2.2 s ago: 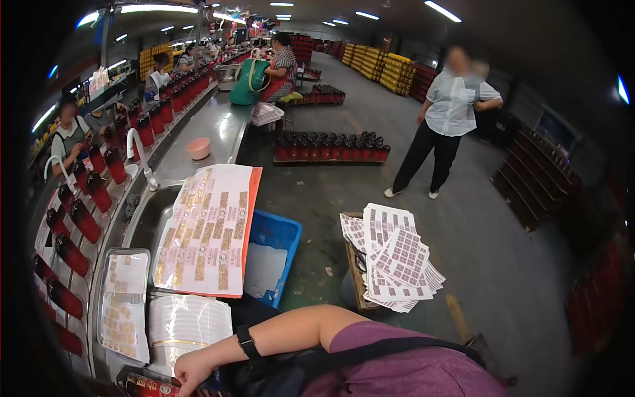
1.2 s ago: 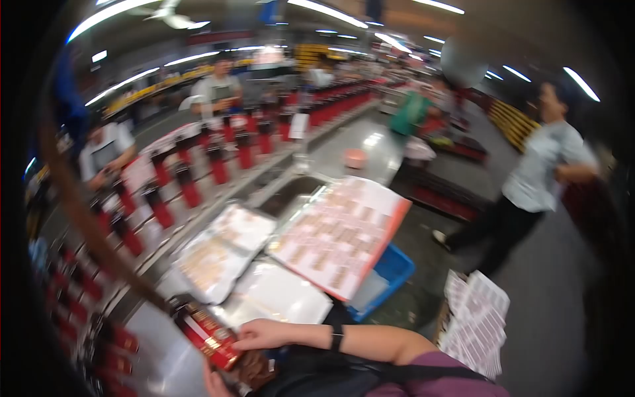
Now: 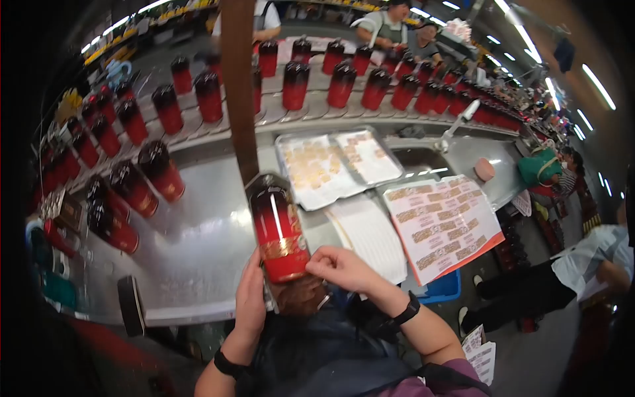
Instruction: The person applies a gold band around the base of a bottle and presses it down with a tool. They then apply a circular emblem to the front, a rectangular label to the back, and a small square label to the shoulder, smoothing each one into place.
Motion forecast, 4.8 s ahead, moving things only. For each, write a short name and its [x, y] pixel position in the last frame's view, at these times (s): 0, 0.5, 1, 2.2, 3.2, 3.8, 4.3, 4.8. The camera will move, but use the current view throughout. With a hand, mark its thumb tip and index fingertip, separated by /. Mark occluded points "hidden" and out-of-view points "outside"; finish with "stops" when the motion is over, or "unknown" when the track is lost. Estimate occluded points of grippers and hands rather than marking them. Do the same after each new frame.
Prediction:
thin gold band strip: [291, 277] [294, 274] [296, 274] [298, 274] stops
blue scraper tool: hidden [340, 294] [339, 294] [356, 297] [355, 290] [353, 290] [354, 292] [347, 289]
left hand: [257, 268]/[261, 248] [271, 273]/[259, 250] [282, 276]/[258, 249] [279, 277]/[258, 247] [281, 274]/[259, 246] [277, 272]/[258, 246] [284, 272]/[260, 245] [286, 273]/[260, 245]
right hand: [308, 267]/[312, 271] [307, 265]/[312, 268] [306, 269]/[311, 269] [327, 274]/[331, 275] [326, 266]/[329, 269] [324, 265]/[327, 268] [325, 265]/[328, 268] [318, 266]/[320, 269]

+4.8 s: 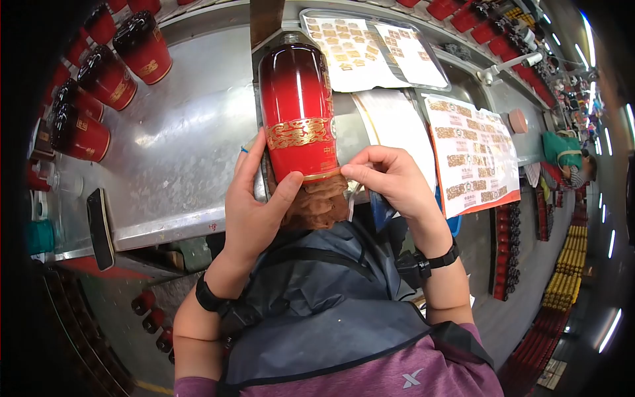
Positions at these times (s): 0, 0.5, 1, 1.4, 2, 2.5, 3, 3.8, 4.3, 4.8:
red and black bottle: [298, 111] [299, 112] [299, 112] [301, 111] [321, 118] [295, 108] stops
thin gold band strip: [320, 176] [330, 174] [329, 174] [324, 175] [300, 179] [307, 179] [314, 180] [324, 177] [321, 178] [299, 182]
blue scraper tool: [381, 210] [388, 212] [384, 210] [378, 208] hidden hidden [367, 210] [367, 207] stops
left hand: [300, 176]/[265, 130] [314, 174]/[269, 128] [313, 172]/[270, 129] [310, 171]/[271, 129] [308, 217]/[281, 164] [316, 222]/[331, 200] [284, 222]/[292, 196] [300, 220]/[310, 202] [292, 220]/[303, 197] [302, 214]/[320, 194]
right hand: [346, 170]/[347, 175] [355, 171]/[355, 175] [351, 169]/[353, 175] [344, 169]/[343, 174] [328, 176]/[330, 176] [336, 175]/[337, 180] [334, 173]/[336, 176] [332, 171]/[334, 174] stops

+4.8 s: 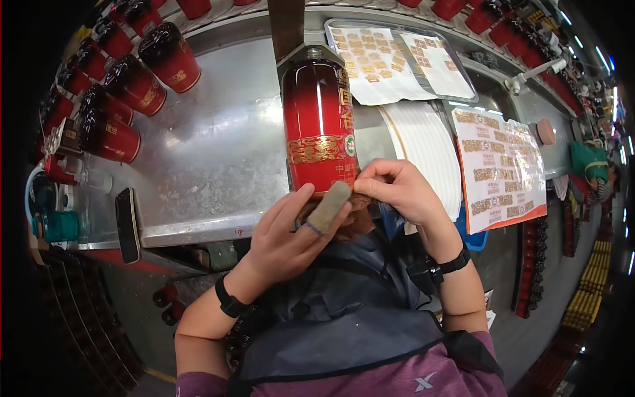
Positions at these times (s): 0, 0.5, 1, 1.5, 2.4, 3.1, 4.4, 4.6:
thin gold band strip: [322, 195] [316, 195] [330, 193] [331, 192] [341, 191] stops
left hand: [323, 226]/[341, 208] [318, 223]/[344, 207] [332, 195]/[306, 126] [328, 194]/[289, 131] [329, 189]/[286, 131] [332, 185]/[290, 131] [312, 226]/[330, 209] [333, 215]/[352, 194]

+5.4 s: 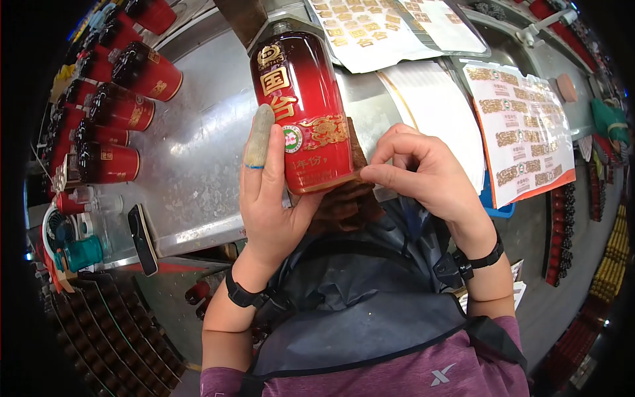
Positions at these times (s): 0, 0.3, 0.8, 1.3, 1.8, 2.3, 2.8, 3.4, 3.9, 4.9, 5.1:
thin gold band strip: [332, 183] [328, 184] [326, 185] [331, 182] [336, 181] [325, 186] [329, 186] [328, 183] [322, 186] [334, 181] [319, 186]
blue scraper tool: [412, 211] [402, 209] [399, 205] [396, 203] [396, 205] [394, 207] [402, 209] [411, 212] [402, 209] [397, 204] [403, 209]
left hand: [320, 178]/[275, 123] [320, 179]/[271, 125] [309, 216]/[295, 189] [316, 220]/[325, 202] [319, 218]/[331, 199] [325, 190]/[315, 152] [321, 180]/[278, 125] [324, 183]/[271, 126] [317, 184]/[264, 131] [309, 219]/[326, 201] [344, 213]/[358, 190]
right hand: [368, 176]/[376, 174] [359, 177]/[368, 175] [352, 174]/[365, 172] [348, 176]/[363, 175] [348, 178]/[363, 175] [346, 179]/[361, 175] [375, 187]/[382, 182] [366, 177]/[375, 174] [353, 175]/[363, 174] stops

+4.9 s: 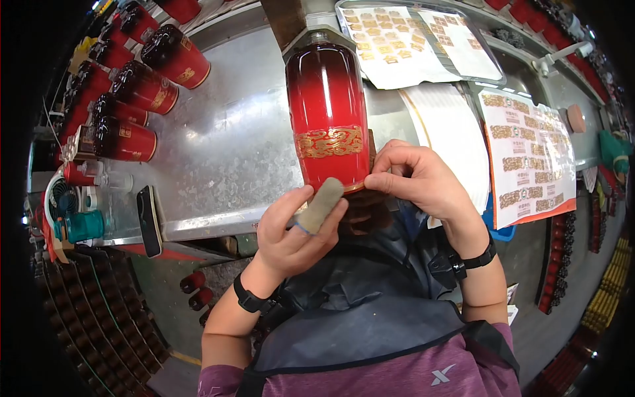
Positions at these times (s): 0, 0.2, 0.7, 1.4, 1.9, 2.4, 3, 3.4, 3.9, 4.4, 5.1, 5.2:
thin gold band strip: [352, 187] [338, 190] [345, 189] [344, 188] [342, 189] [336, 193] [336, 195] [335, 194] [340, 193] [343, 191] [347, 190] [348, 190]
left hand: [324, 219]/[344, 204] [358, 217]/[374, 197] [346, 190]/[305, 125] [348, 189]/[303, 125] [349, 190]/[301, 125] [344, 193]/[291, 128] [345, 195]/[291, 131] [343, 197]/[290, 134] [314, 228]/[311, 208] [335, 231]/[347, 219] [341, 229]/[357, 217] [323, 229]/[336, 213]

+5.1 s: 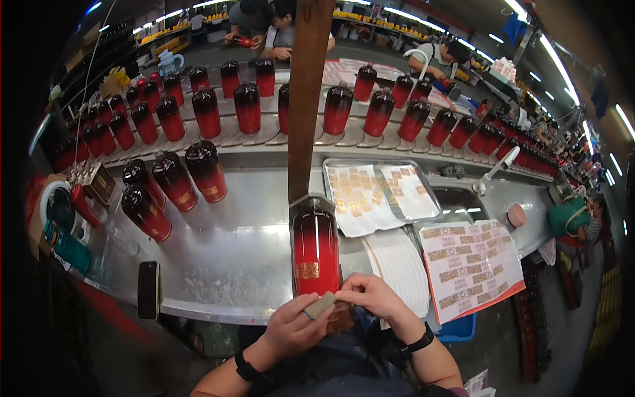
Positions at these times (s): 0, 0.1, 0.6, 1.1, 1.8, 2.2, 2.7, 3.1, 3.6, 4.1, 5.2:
left hand: [321, 320]/[333, 309] [310, 319]/[320, 307] [318, 320]/[328, 308] [319, 315]/[332, 306] [319, 297]/[311, 259] [320, 297]/[304, 259] [316, 293]/[297, 259] [310, 296]/[295, 265] [325, 312]/[339, 303] [321, 313]/[335, 304] [321, 294]/[305, 263]

